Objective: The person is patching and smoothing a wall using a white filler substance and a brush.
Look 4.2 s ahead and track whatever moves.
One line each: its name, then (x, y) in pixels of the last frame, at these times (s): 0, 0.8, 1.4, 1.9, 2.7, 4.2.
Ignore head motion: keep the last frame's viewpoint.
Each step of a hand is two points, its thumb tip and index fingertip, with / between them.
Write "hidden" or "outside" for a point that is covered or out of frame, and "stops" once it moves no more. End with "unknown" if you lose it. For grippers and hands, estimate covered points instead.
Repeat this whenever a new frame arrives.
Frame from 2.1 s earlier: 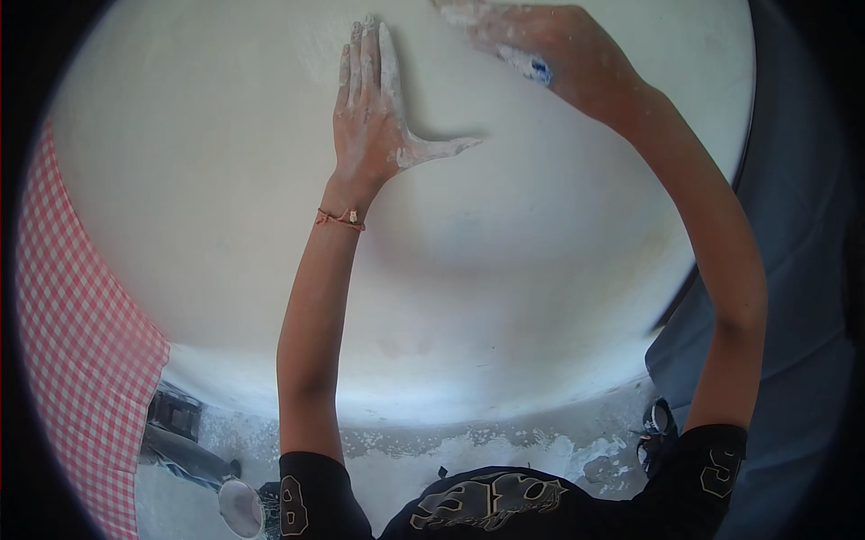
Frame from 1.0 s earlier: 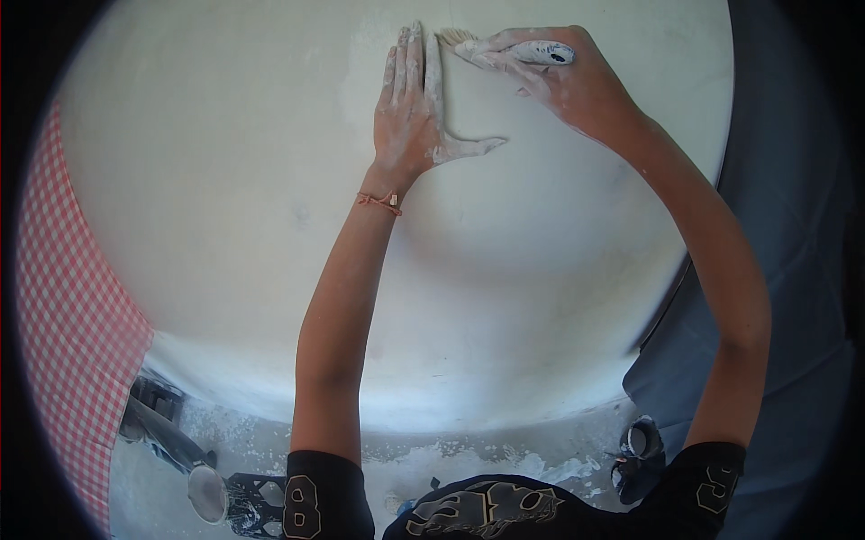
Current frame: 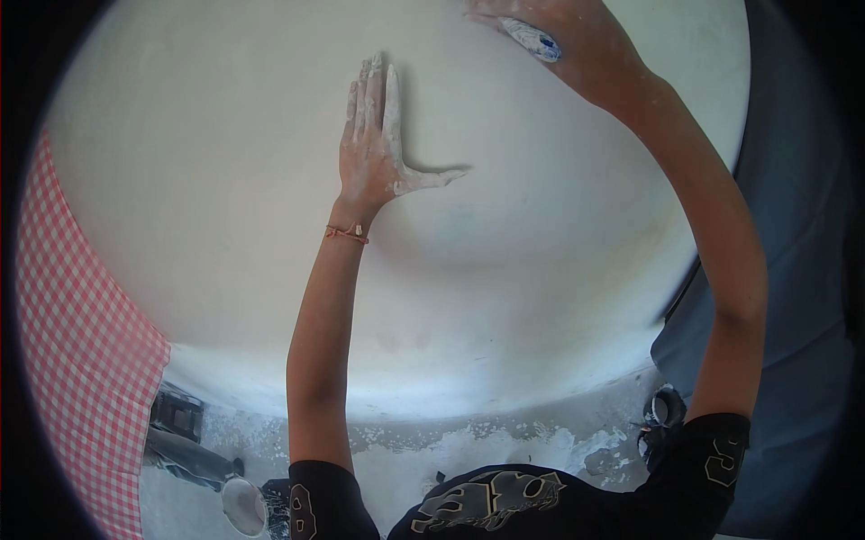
paintbrush with blue and white handle: (503, 20) (469, 77) (407, 53) outside (383, 30) (314, 26)
right hand: (493, 43)/(479, 20) (478, 89)/(459, 80) (426, 65)/(401, 54) outside (402, 42)/(367, 33) (327, 30)/(302, 31)

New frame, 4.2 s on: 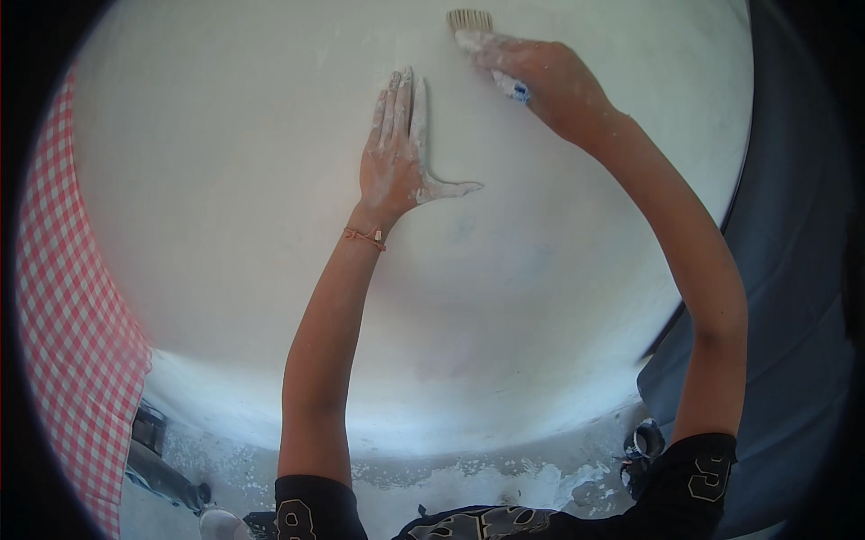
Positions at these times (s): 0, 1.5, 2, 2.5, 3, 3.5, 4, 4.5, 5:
paintbrush with blue and white handle: (489, 58) (647, 112) (661, 122) (669, 156) (665, 167) (660, 160) (621, 187) (646, 185) (669, 183)
left hand: (483, 188)/(420, 78) (602, 208)/(573, 104) (620, 214)/(602, 120) (632, 216)/(626, 127) (636, 219)/(620, 132) (633, 217)/(623, 132) (621, 217)/(616, 132) (631, 224)/(623, 137) (638, 235)/(633, 148)
right hand: (500, 67)/(477, 57) (647, 120)/(640, 100) (659, 126)/(652, 114) (668, 164)/(660, 149) (669, 175)/(660, 159) (655, 174)/(645, 159) (623, 198)/(621, 189) (660, 116)/(663, 113) (668, 189)/(664, 180)

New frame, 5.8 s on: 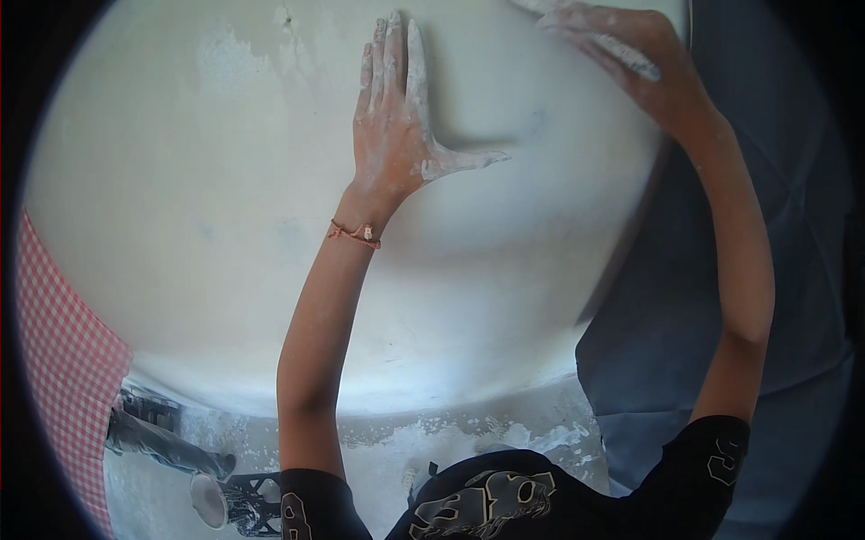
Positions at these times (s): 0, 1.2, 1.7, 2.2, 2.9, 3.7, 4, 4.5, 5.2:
paintbrush with blue and white handle: (587, 35) (446, 44) (455, 177) (389, 201) (344, 192) (265, 60) (270, 185) (229, 166) (170, 417)
left hand: (503, 157)/(417, 26) (459, 185)/(369, 91) (460, 249)/(411, 139) (405, 230)/(321, 106) (337, 234)/(254, 111) (302, 191)/(213, 106) (280, 194)/(198, 118) (209, 214)/(164, 180) (170, 435)/(138, 429)
right hand: (584, 45)/(567, 24) (451, 54)/(433, 42) (452, 191)/(438, 177) (401, 214)/(394, 200) (345, 213)/(330, 192) (255, 77)/(246, 74) (284, 197)/(267, 190) (241, 172)/(199, 158) (178, 425)/(158, 424)

